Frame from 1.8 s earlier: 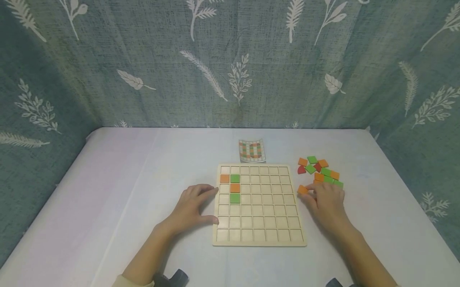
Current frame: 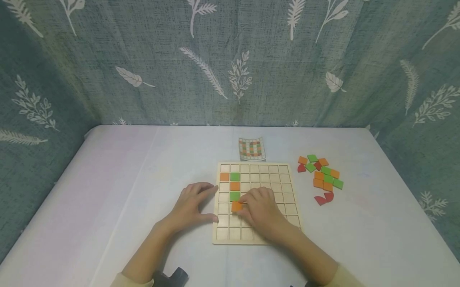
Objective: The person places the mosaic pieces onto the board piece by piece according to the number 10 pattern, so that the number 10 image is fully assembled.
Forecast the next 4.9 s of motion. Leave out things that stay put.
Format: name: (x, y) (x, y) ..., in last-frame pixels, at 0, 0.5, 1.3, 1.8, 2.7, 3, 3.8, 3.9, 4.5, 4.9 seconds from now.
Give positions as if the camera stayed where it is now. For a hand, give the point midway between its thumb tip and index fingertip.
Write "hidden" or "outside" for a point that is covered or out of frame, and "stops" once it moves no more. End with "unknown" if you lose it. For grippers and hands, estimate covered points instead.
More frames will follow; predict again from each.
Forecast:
green square tile: (338, 184) (338, 184) (338, 184) (338, 184) (338, 184) (338, 184) (338, 183) (338, 184) (332, 180) (321, 182)
right hand: (233, 206) (230, 208) (230, 207) (238, 203) (290, 190) (316, 183) (332, 184) (333, 184) (329, 182) (314, 182)

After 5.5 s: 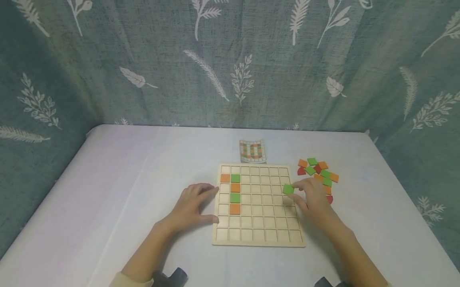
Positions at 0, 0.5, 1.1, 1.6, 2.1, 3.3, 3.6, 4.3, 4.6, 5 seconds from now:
green square tile: (288, 190) (260, 196) (237, 219) stops
orange square tile: (317, 186) (317, 186) (317, 186) (317, 186) (317, 186) (317, 186) (317, 186) (316, 188) (309, 188) (296, 191)
right hand: (284, 190) (256, 196) (233, 217) (228, 221) (234, 221) (295, 187) (309, 184) (309, 188) (303, 188) (290, 190)

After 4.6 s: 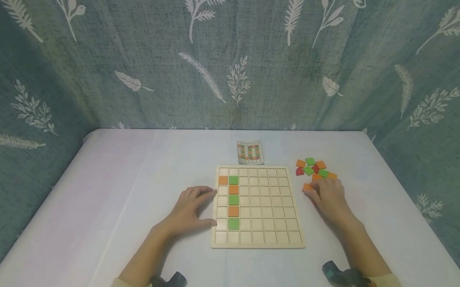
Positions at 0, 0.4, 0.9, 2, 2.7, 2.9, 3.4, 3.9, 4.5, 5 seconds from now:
orange square tile: (308, 188) (294, 191) (270, 203) (245, 224) stops
orange square tile: (316, 177) (316, 177) (316, 177) (316, 177) (316, 177) (316, 177) (316, 177) (316, 180) (310, 183) (302, 180)
right hand: (302, 188) (288, 191) (264, 204) (239, 223) (282, 190) (291, 185) (310, 178) (309, 179) (306, 183) (297, 182)

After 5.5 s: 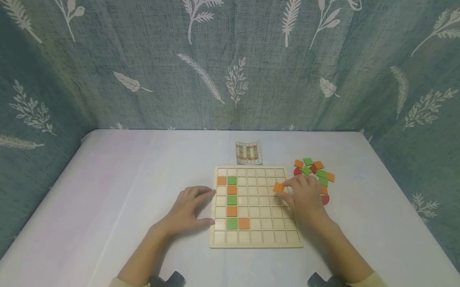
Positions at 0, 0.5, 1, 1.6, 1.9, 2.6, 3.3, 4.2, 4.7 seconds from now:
orange square tile: (278, 187) (251, 204) (226, 219) (219, 225) stops
right hand: (275, 189) (246, 204) (222, 218) (214, 224) (216, 224) (234, 213) (285, 205) (307, 204) (311, 204)

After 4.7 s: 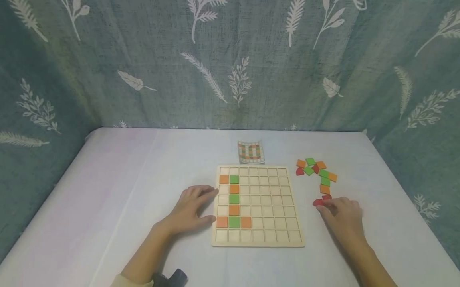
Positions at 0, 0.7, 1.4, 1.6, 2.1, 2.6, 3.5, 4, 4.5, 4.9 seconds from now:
red quarter-circle tile: (318, 203) (312, 201) (297, 203) (284, 209) (261, 222) stops
right hand: (313, 204) (306, 202) (293, 204) (281, 209) (257, 221) (254, 221) (291, 184) (303, 169) (303, 173) (300, 175)

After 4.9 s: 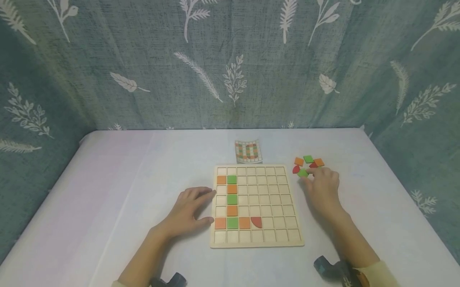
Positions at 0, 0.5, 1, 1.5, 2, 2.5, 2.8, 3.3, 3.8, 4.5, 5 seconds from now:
green square tile: (303, 174) (272, 190) (258, 204) (255, 209) stops
orange square tile: (324, 187) (324, 187) (324, 187) (324, 187) (324, 187) (324, 187) (324, 187) (323, 187) (317, 188) (303, 190) (287, 197)
right hand: (298, 174) (267, 190) (252, 204) (250, 207) (252, 211) (281, 189) (302, 180) (318, 185) (308, 187) (297, 189) (279, 198)

